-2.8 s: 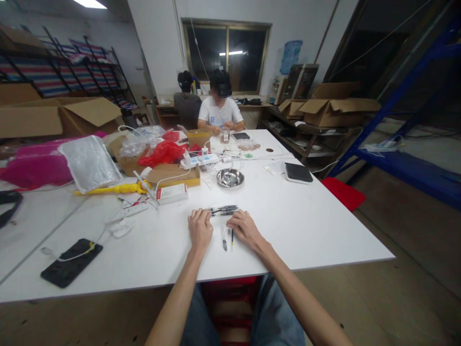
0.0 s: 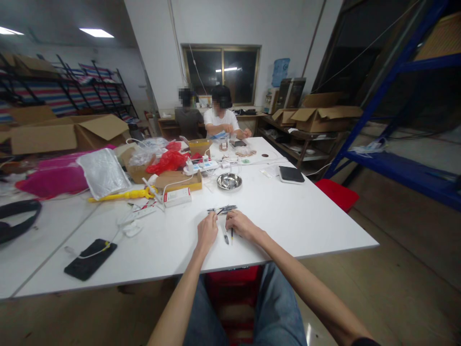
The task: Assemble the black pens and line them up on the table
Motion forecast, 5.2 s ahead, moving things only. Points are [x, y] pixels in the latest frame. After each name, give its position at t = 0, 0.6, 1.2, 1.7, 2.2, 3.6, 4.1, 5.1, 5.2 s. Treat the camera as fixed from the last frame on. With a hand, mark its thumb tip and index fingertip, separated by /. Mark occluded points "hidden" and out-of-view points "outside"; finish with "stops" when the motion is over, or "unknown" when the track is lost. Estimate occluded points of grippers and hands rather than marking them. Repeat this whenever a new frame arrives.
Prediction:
pen ink refill: [221, 211] [239, 207] [240, 214] [237, 221] [236, 230] stops

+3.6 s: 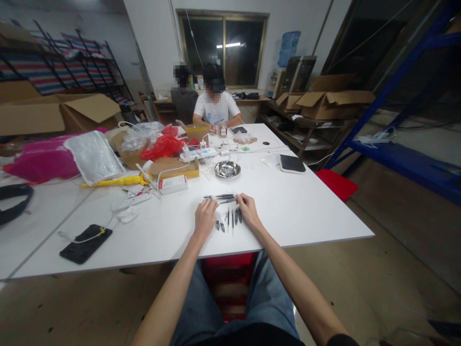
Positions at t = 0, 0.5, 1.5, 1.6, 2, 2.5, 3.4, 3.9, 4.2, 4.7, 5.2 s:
black pen: [225, 201] [224, 203] [222, 205] [222, 205] [224, 206] [223, 205] [223, 206] [228, 209] [227, 212] [242, 214] [242, 214]
pen ink refill: hidden hidden hidden hidden hidden hidden hidden [217, 202] [217, 201] [222, 201] [228, 197]
left hand: [216, 205]/[218, 206] [212, 207]/[214, 213] [216, 208]/[218, 212] [216, 207]/[218, 211] [224, 208]/[220, 212] [218, 212]/[225, 205] [220, 209]/[221, 210] [207, 208]/[214, 207] [207, 207]/[213, 206] [217, 206]/[219, 208] [210, 204]/[211, 204]
right hand: [237, 196]/[237, 205] [234, 202]/[231, 201] [228, 203]/[227, 207] [229, 204]/[227, 206] [231, 206]/[226, 207] [228, 207]/[223, 208] [229, 206]/[226, 207] [227, 211]/[225, 213] [223, 214]/[221, 218] [239, 203]/[240, 203] [236, 190]/[237, 189]

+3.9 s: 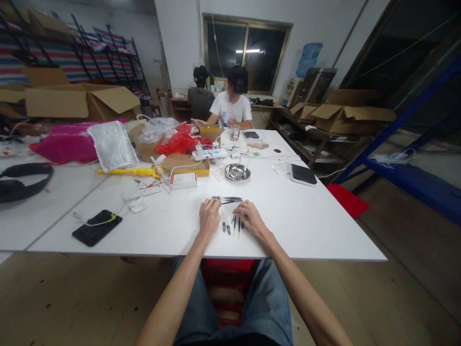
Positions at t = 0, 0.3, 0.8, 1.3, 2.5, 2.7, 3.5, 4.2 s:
black pen: [236, 211] [234, 214] [249, 219] stops
pen ink refill: [226, 203] [226, 202] [231, 203] [237, 199] [236, 221] stops
left hand: [216, 208]/[222, 208] [216, 207]/[221, 207] [226, 207]/[227, 209] [218, 204]/[219, 204] stops
right hand: [235, 213]/[233, 215] [230, 216]/[228, 219] [248, 206]/[248, 207] [247, 194]/[248, 193] [220, 270]/[220, 259] [221, 268]/[223, 256] [225, 277]/[224, 268] [228, 280]/[223, 278]

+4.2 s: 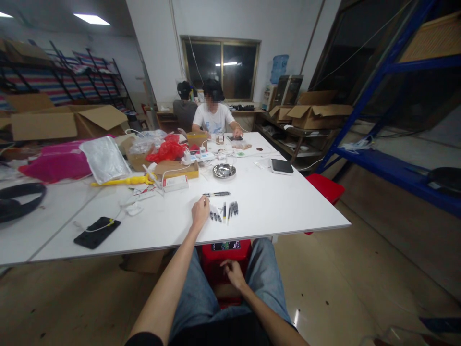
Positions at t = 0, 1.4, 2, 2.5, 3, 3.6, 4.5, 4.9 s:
left hand: [206, 199]/[209, 202] [216, 199]/[217, 196] [215, 197]/[216, 199] [213, 196]/[214, 202] stops
right hand: [225, 268]/[220, 267] [232, 188]/[233, 196] [230, 188]/[232, 197] [230, 189]/[231, 197] [228, 194]/[228, 197] [227, 195]/[226, 194] [222, 199]/[221, 200] [222, 201]/[220, 200]

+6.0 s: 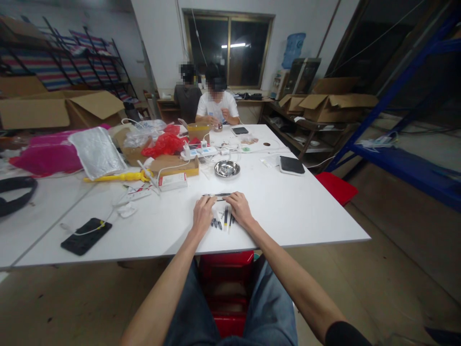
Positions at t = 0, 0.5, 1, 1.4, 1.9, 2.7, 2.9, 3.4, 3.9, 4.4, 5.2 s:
black pen: [221, 199] [223, 201] [234, 202] [227, 209] [225, 211] [241, 214] stops
pen ink refill: hidden hidden [213, 197] [212, 196] [212, 196] [213, 196] [216, 195] [219, 199] [231, 214] [229, 218] [229, 218]
left hand: [211, 205]/[219, 200] [221, 204]/[220, 204] [208, 200]/[211, 201] [207, 199]/[211, 200] [207, 199]/[210, 201] [208, 200]/[211, 202] [210, 200]/[213, 200] [216, 204]/[218, 202] [205, 204]/[205, 202] [206, 207]/[207, 207] [205, 200]/[207, 202]
right hand: [230, 204]/[221, 200] [225, 204]/[221, 204] [233, 199]/[230, 202] [222, 211]/[223, 213] [219, 215]/[222, 216] [236, 198]/[232, 194] [244, 200]/[243, 199] [227, 192]/[227, 195] [232, 204]/[231, 203] [256, 206]/[255, 199] [236, 195]/[234, 190]

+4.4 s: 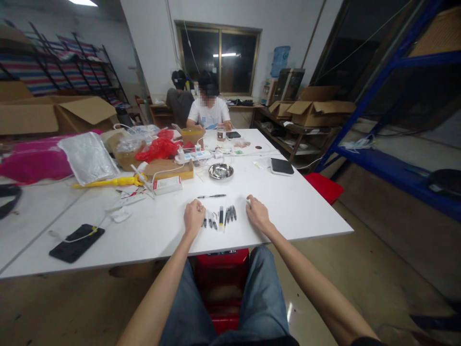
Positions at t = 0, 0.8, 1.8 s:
left hand: [201, 208]/[203, 209] [200, 202]/[202, 204] [210, 202]/[211, 202]
right hand: [250, 205]/[248, 200] [231, 196]/[228, 191] [229, 191]/[232, 202]

